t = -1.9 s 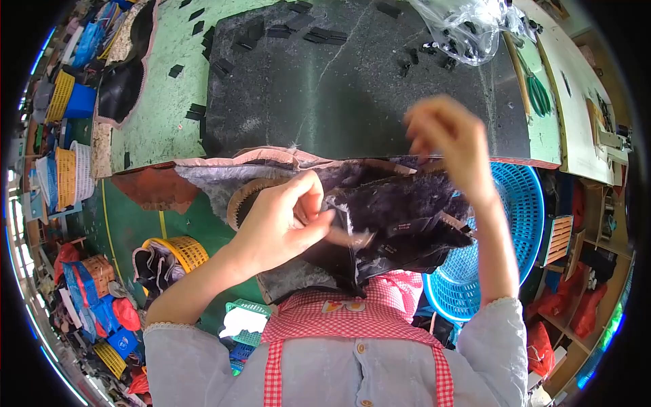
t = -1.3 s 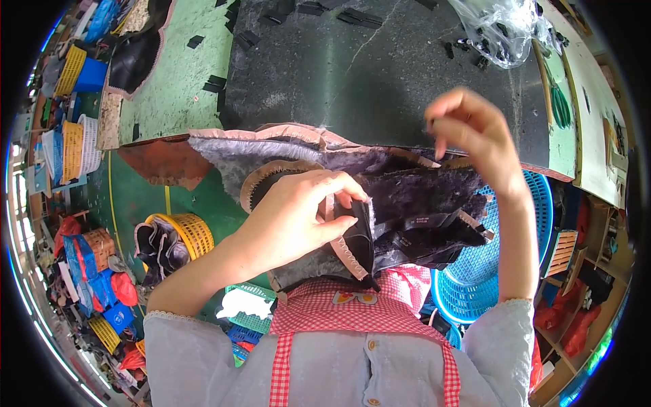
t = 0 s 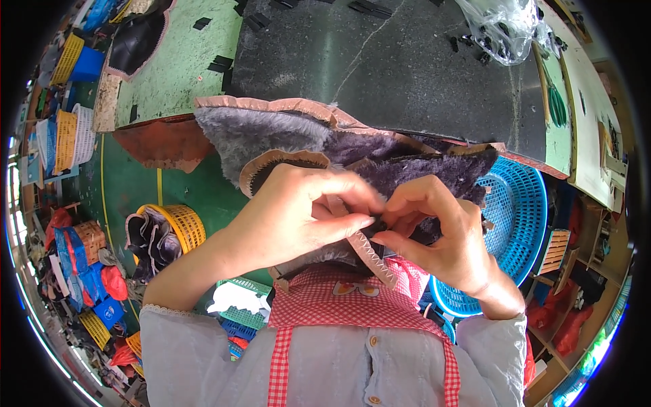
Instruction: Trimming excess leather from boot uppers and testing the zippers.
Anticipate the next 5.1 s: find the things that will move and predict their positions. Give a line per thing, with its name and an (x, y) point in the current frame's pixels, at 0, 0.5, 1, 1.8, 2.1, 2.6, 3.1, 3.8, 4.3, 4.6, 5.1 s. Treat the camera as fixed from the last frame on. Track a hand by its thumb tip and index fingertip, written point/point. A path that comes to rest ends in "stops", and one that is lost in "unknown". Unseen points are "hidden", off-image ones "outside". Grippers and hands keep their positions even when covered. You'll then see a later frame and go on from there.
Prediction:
black fur-lined leather boot upper: (371, 203) (381, 207) (364, 220) (367, 207) (367, 207) (372, 208) (373, 209) (376, 204) (420, 147) (376, 118) (374, 121)
left hand: (360, 223)/(369, 204) (362, 212)/(361, 207) (360, 246)/(365, 237) (353, 217)/(359, 203) (356, 221)/(362, 206) (362, 225)/(369, 207) (366, 219)/(368, 210) (357, 210)/(351, 202) (402, 197)/(394, 176) (355, 181)/(361, 164) (346, 189)/(363, 175)
right hand: (381, 236)/(395, 205) (473, 176)/(476, 184) (377, 221)/(370, 197) (393, 202)/(394, 190) (392, 221)/(395, 211) (390, 229)/(395, 217) (389, 230)/(395, 217) (387, 250)/(387, 240) (446, 172)/(474, 172) (390, 194)/(405, 166) (449, 95)/(453, 90)

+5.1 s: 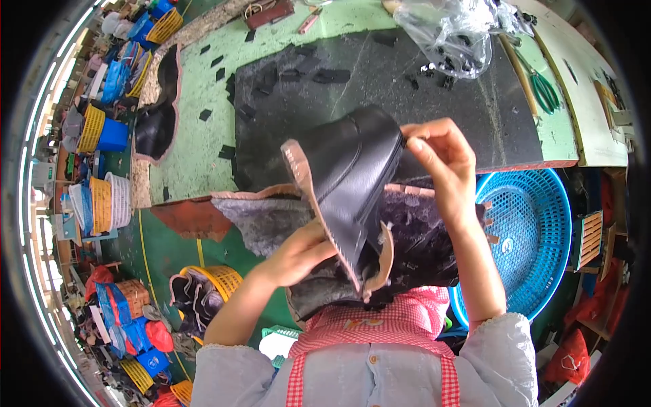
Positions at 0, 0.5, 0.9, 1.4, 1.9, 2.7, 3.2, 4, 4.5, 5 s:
black fur-lined leather boot upper: (348, 188) (344, 222) (410, 137) (369, 153) (357, 155) (374, 170) (358, 176) (281, 258) (266, 0) (255, 56)
black fur-lined leather boot upper: (285, 219) (285, 219) (285, 219) (285, 219) (285, 219) (285, 219) (285, 219) (285, 219) (285, 219) (328, 229)
green-handled scissors: (538, 81) (538, 81) (538, 81) (539, 89) (550, 91) (422, 110) (481, 163) (439, 205) (523, 100) (519, 88)
left hand: (337, 247)/(353, 232) (296, 221)/(328, 193) (359, 231)/(332, 158) (313, 141)/(335, 108) (332, 145)/(331, 135) (367, 138)/(373, 122) (410, 130)/(417, 95) (375, 212)/(380, 210) (266, 42)/(258, 38) (243, 228)/(238, 202)
right hand: (409, 145)/(413, 139) (368, 222)/(389, 192) (420, 135)/(448, 144) (551, 110)/(550, 96) (538, 94)/(539, 91) (412, 147)/(433, 108) (407, 148)/(452, 129) (419, 247)/(441, 210) (517, 105)/(534, 111) (416, 218)/(410, 205)

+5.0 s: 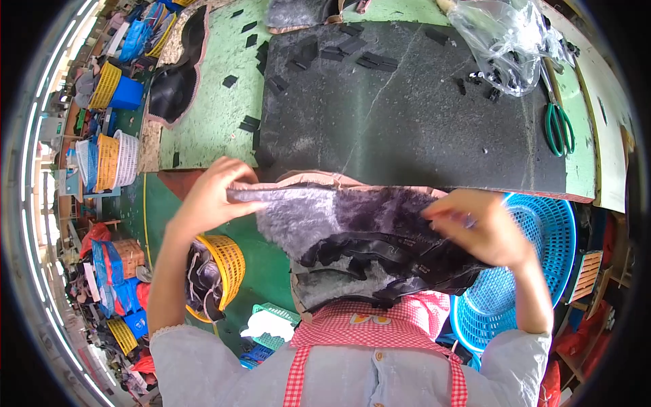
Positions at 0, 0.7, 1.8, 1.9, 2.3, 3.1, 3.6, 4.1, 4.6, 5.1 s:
black fur-lined leather boot upper: (351, 224) (357, 242) (387, 237) (383, 238) (369, 240) (341, 248) (340, 253) (339, 253) (353, 249) (383, 255)
small black zipper slider: hidden hidden (461, 83) (459, 83) (420, 169) (356, 210) (351, 219) (347, 219) hidden hidden
left hand: (255, 207)/(253, 179) (302, 259)/(309, 220) (349, 230)/(357, 207) (349, 229)/(358, 205) (343, 224)/(339, 217) (348, 230)/(337, 223) (342, 228)/(336, 225) (337, 222)/(331, 222) (344, 233)/(342, 234) (349, 253)/(349, 252)
right hand: (439, 226)/(436, 212) (345, 261)/(368, 264) (464, 88)/(468, 79) (461, 87)/(464, 79) (427, 160)/(419, 158) (360, 218)/(366, 208) (356, 225)/(362, 217) (359, 225)/(357, 213) (394, 235)/(396, 229) (446, 244)/(458, 251)

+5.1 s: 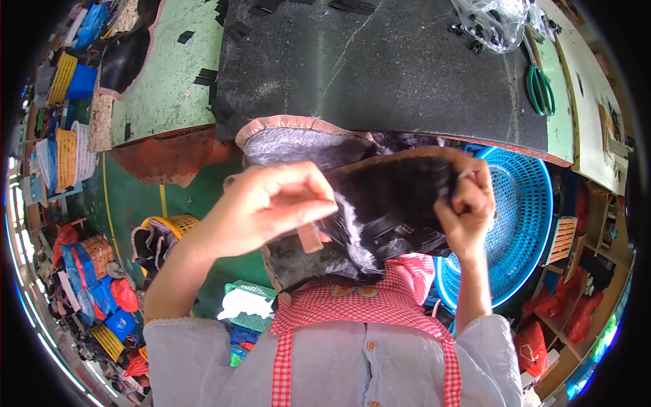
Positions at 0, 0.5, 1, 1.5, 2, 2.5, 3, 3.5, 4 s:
black fur-lined leather boot upper: (366, 209) (335, 201) (345, 195) (347, 196) (349, 196) (349, 196) (351, 193) (357, 190) (324, 119)
left hand: (326, 209)/(326, 208) (325, 220)/(325, 215) (334, 203)/(336, 192) (342, 208)/(347, 197) (343, 204)/(349, 196) (346, 200)/(348, 197) (345, 187)/(346, 191) (350, 212)/(338, 202) (323, 177)/(337, 147)
right hand: (431, 197)/(446, 203) (363, 196)/(365, 174) (366, 210)/(374, 197) (369, 215)/(376, 203) (367, 214)/(374, 203) (366, 211)/(371, 200) (363, 221)/(351, 212) (370, 230)/(387, 203) (365, 175)/(376, 153)

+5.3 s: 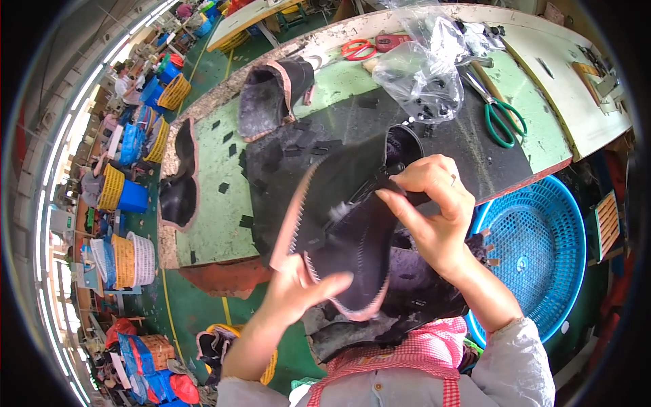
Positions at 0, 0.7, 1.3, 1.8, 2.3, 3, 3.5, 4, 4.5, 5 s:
black fur-lined leather boot upper: (346, 224) (331, 225) (326, 219) (343, 217) (339, 217) (291, 304) (295, 292) (272, 150) (210, 117) hidden
green-handled scissors: (495, 108) (496, 107) (520, 123) (376, 144) (400, 177) (412, 163) (409, 221) (511, 117) stops
small black zipper slider: hidden hidden hidden hidden hidden hidden hidden hidden (401, 146) (369, 151)
left hand: (323, 268)/(306, 199) (306, 197)/(317, 172) (309, 194)/(297, 164) (338, 201)/(324, 183) (328, 170)/(324, 161) (342, 272)/(330, 272) (336, 243)/(341, 235) (228, 183)/(239, 179) (229, 109)/(221, 116) (267, 267)/(276, 270)
right hand: (379, 200)/(395, 186) (519, 124)/(514, 108) (519, 139)/(524, 131) (365, 189)/(374, 160) (372, 201)/(389, 172) (410, 199)/(396, 205) (405, 248)/(427, 232) (514, 115)/(522, 111) (406, 150)/(403, 141) (387, 250)/(384, 244)

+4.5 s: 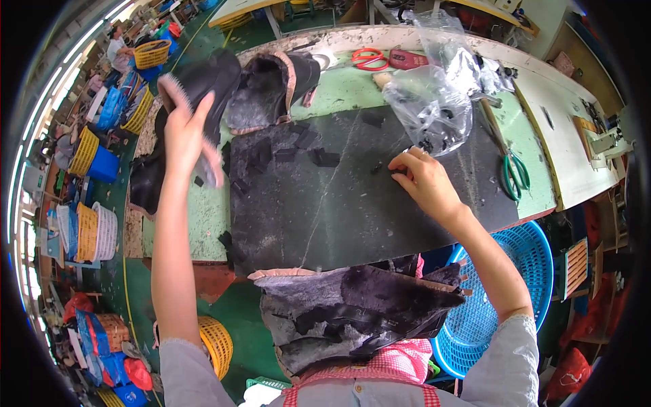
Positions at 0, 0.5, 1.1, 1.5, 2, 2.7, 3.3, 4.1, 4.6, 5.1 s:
black fur-lined leather boot upper: (351, 303) (351, 303) (328, 302) (351, 306) (348, 322) (357, 318) stops
small black zipper slider: (397, 170) (365, 169) (365, 169) (365, 169) (365, 169) (365, 169) (368, 168) (319, 280) (319, 287) (319, 286)
left hand: (225, 97)/(213, 102) (241, 275)/(251, 279) (275, 325)/(273, 307) (312, 286)/(310, 273) (307, 305)/(299, 303) (317, 303)/(320, 295) (317, 293)/(311, 292) (313, 290)/(312, 287) stops
right hand: (400, 175)/(398, 165) (370, 273)/(367, 266) (348, 331)/(341, 324) (339, 343)/(343, 318) (376, 300)/(376, 293) (342, 319)/(342, 305) (368, 170)/(374, 162) (322, 287)/(323, 272) (324, 292)/(327, 278) (326, 288)/(326, 277)

